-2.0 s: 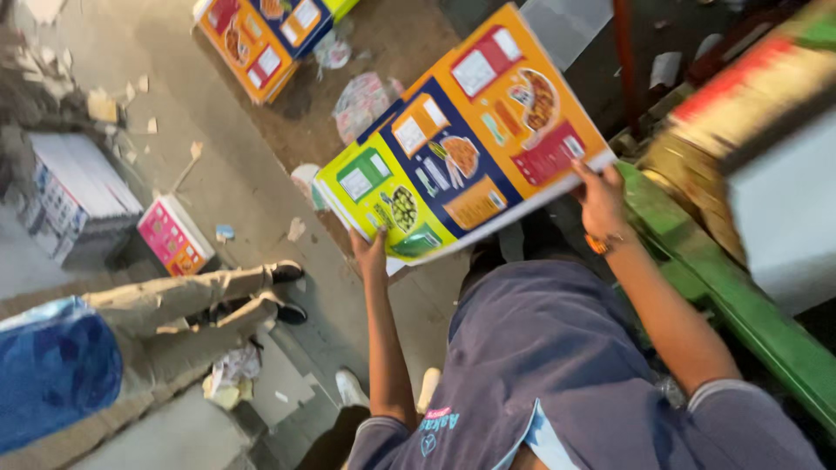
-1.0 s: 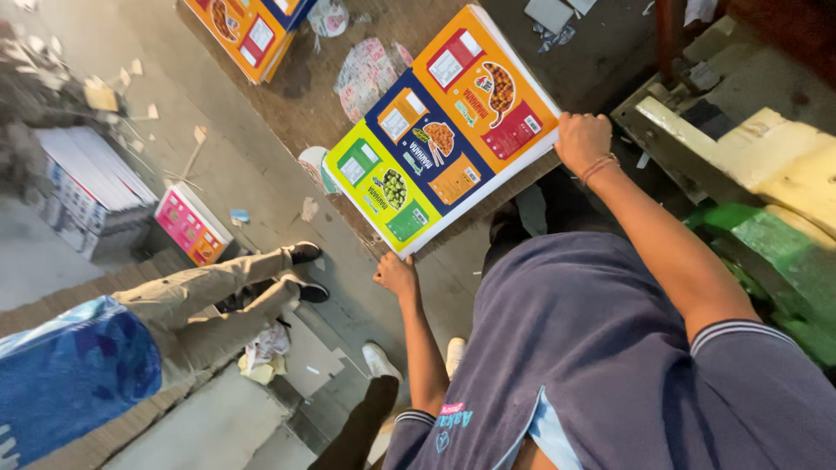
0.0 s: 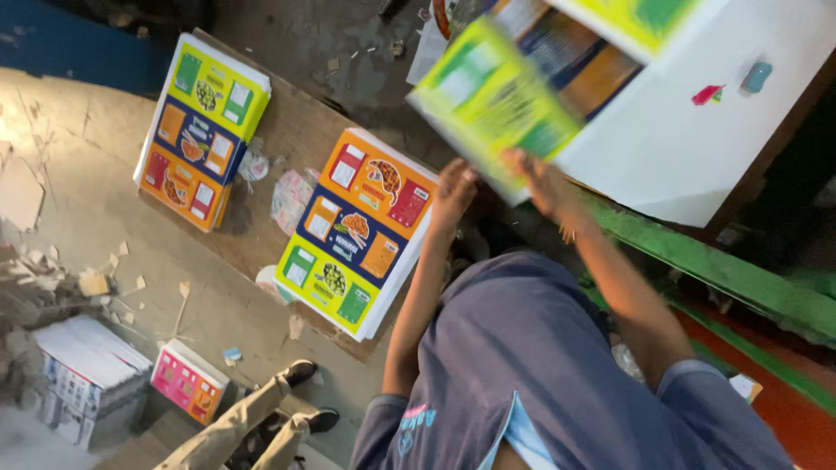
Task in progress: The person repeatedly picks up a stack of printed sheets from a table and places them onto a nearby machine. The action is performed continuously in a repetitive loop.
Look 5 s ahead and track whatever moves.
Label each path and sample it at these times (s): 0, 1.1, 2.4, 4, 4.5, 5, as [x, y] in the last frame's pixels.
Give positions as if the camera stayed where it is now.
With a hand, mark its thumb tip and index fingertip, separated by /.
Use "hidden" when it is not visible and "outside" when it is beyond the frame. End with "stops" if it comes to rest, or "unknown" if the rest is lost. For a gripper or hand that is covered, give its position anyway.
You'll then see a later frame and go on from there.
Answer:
colorful printed sheet: [549, 72] [356, 229] [362, 232] hidden hidden hidden
colorful printed sheet: [634, 20] hidden [526, 94] [369, 224] [364, 232] [364, 232]
colorful printed sheet: hidden hidden [664, 28] hidden hidden [410, 193]
left hand: [470, 170]/[464, 157] [337, 295]/[313, 306] [436, 205]/[417, 191] [317, 280]/[294, 290] [429, 208]/[412, 190] [337, 270]/[308, 263]
right hand: [521, 160]/[506, 151] [431, 169]/[435, 162] [468, 184]/[473, 153] [454, 203]/[453, 171] unknown

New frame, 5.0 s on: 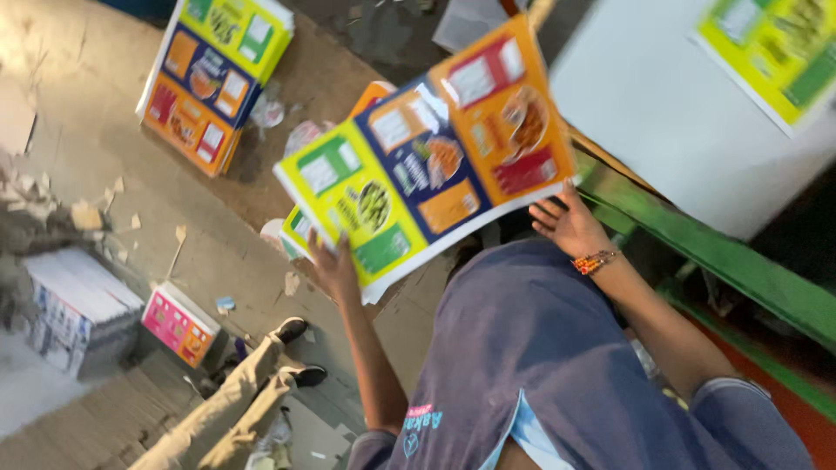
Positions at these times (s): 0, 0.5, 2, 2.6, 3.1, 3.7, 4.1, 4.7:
colorful printed sheet: [431, 159] [379, 181] [364, 191] [364, 191] [364, 191] [364, 191] [364, 191] hidden
colorful printed sheet: [777, 52] hidden hidden [421, 64] [412, 184] [504, 180] [443, 203] [381, 192]
left hand: [345, 232]/[315, 221] [336, 251]/[309, 253] [366, 293]/[330, 290] [489, 227]/[461, 206] [414, 271]/[375, 244] [407, 285]/[393, 260] [378, 300]/[362, 282] [360, 277]/[338, 275]
right hand: [560, 181]/[543, 189] [471, 152]/[477, 130] unknown

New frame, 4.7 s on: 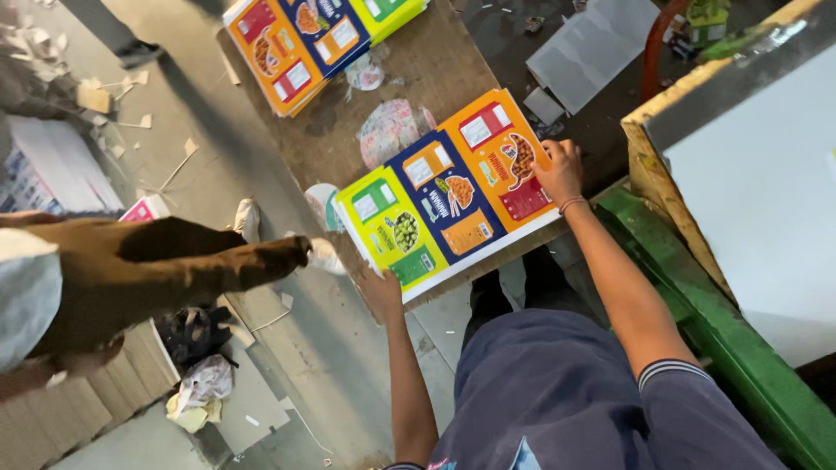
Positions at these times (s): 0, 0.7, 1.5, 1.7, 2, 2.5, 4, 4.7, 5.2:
colorful printed sheet: [447, 196] [451, 196] [464, 203] [464, 203] [464, 203] [464, 203] hidden hidden hidden
colorful printed sheet: hidden hidden hidden outside [768, 131] [477, 199] [470, 223] [470, 223] hidden
colorful printed sheet: hidden hidden hidden hidden outside hidden hidden [598, 137] [462, 203]
left hand: [385, 269]/[364, 259] [391, 244]/[359, 244] [597, 238]/[602, 217] [608, 250]/[611, 228] [626, 226]/[620, 208] [390, 246]/[375, 228] [593, 255]/[608, 228] [463, 210]/[449, 191] [372, 237]/[356, 226]
right hand: [529, 158]/[540, 139] [538, 157]/[558, 135] outside outside [768, 225]/[788, 211] [598, 198]/[593, 196] outside [662, 258]/[642, 254] [567, 181]/[574, 177]

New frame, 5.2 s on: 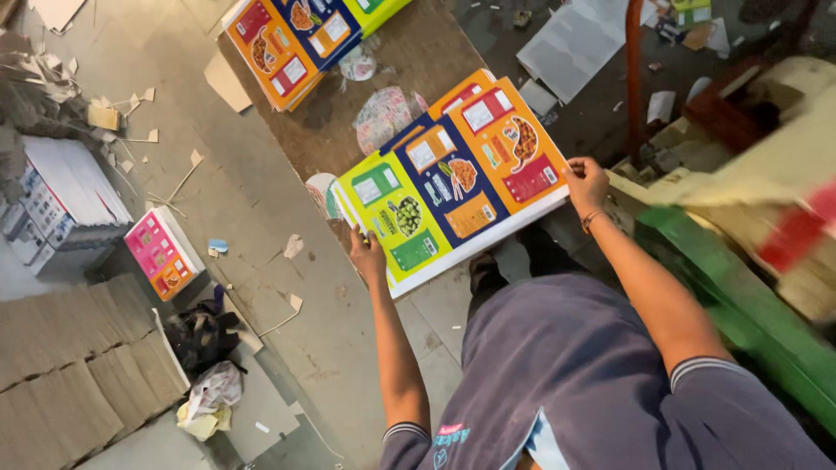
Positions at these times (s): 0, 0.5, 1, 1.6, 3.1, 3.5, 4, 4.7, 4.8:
colorful printed sheet: hidden hidden hidden outside [445, 181] [447, 189] [447, 189] hidden hidden
colorful printed sheet: hidden hidden hidden outside hidden hidden outside [457, 167] [445, 164]
left hand: [369, 225]/[353, 215] [431, 289]/[383, 259] [406, 280]/[369, 251] [625, 194]/[615, 166] [377, 215]/[339, 219] [404, 209]/[373, 194] [506, 194]/[489, 171] [377, 244]/[361, 233] [374, 240]/[356, 233]
right hand: [556, 157]/[562, 153] [539, 212]/[553, 152] [530, 219]/[541, 171] [759, 163]/[813, 153] [560, 201]/[561, 204] [680, 260]/[699, 252] [813, 147]/outside [585, 179]/[594, 172] [560, 163]/[569, 154]

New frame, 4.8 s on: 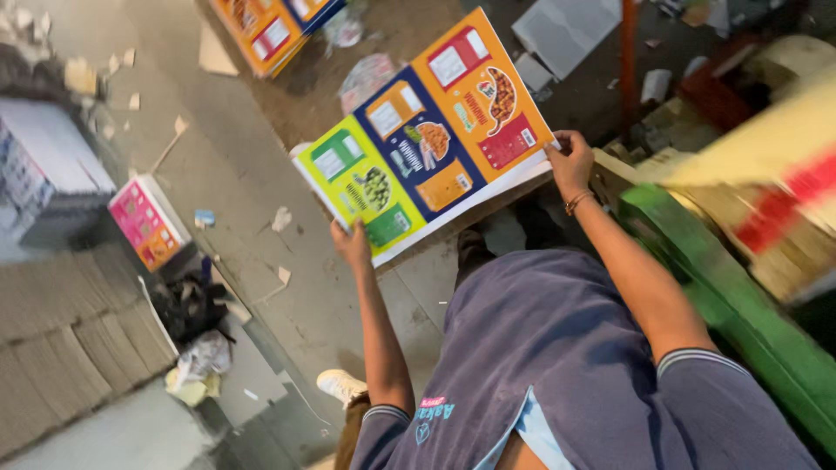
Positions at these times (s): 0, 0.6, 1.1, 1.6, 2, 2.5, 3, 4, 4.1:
colorful printed sheet: [428, 137] [430, 150] [438, 153] [433, 158] [433, 158] hidden hidden hidden hidden
colorful printed sheet: hidden hidden hidden outside [594, 118] [425, 158] [428, 148] [430, 163] [430, 163]
colorful printed sheet: hidden hidden hidden outside outside hidden hidden outside [719, 130]
left hand: [358, 212]/[339, 206] [400, 251]/[349, 237] [388, 261]/[366, 262] [515, 203]/[506, 175] [436, 167]/[434, 149] [348, 235]/[334, 227] [391, 238]/[346, 235] [541, 193]/[537, 162] [567, 174]/[565, 149]
right hand: [543, 138]/[553, 130] [522, 183]/[546, 132] [527, 181]/[539, 137] [832, 146]/outside [615, 218]/[586, 215] [522, 140]/[532, 131] [513, 159]/[539, 121] [820, 141]/outside [665, 165]/[672, 171]

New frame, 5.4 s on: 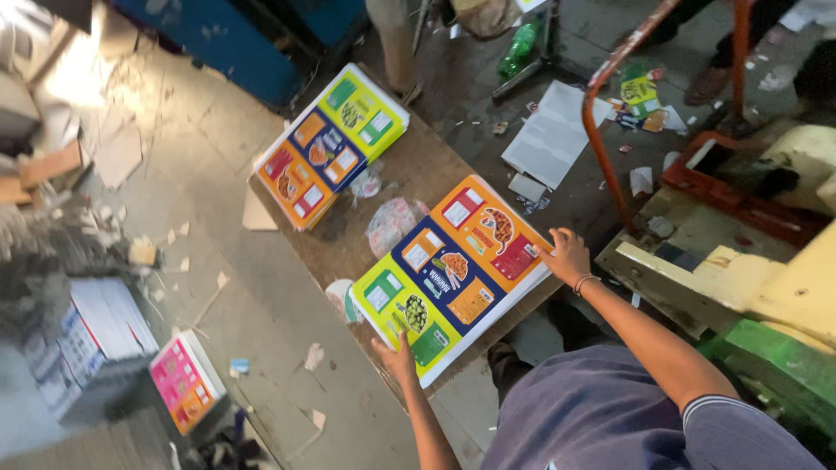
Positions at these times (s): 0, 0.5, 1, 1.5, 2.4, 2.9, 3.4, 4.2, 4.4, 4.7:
colorful printed sheet: hidden hidden [791, 227] [496, 251] [463, 271] [451, 271] [430, 248] [430, 248] [430, 248] hidden
colorful printed sheet: hidden hidden outside outside hidden hidden outside [472, 279] [466, 279] [452, 266]
left hand: [400, 323]/[365, 330] [539, 289]/[533, 269] [619, 258]/[602, 231] [408, 320]/[395, 303] [380, 295]/[362, 304] [423, 288]/[397, 289] [648, 269]/[628, 233] [389, 339]/[385, 327] [382, 333]/[376, 325] [400, 338]/[366, 342]
right hand: [530, 244]/[545, 227] [727, 381]/[757, 333] [753, 219]/[785, 204] [624, 256]/[612, 263] [492, 187]/[512, 182] [600, 211]/[595, 199] [807, 194]/outside [566, 225]/[543, 231] [554, 232]/[548, 235] [540, 234]/[543, 216]

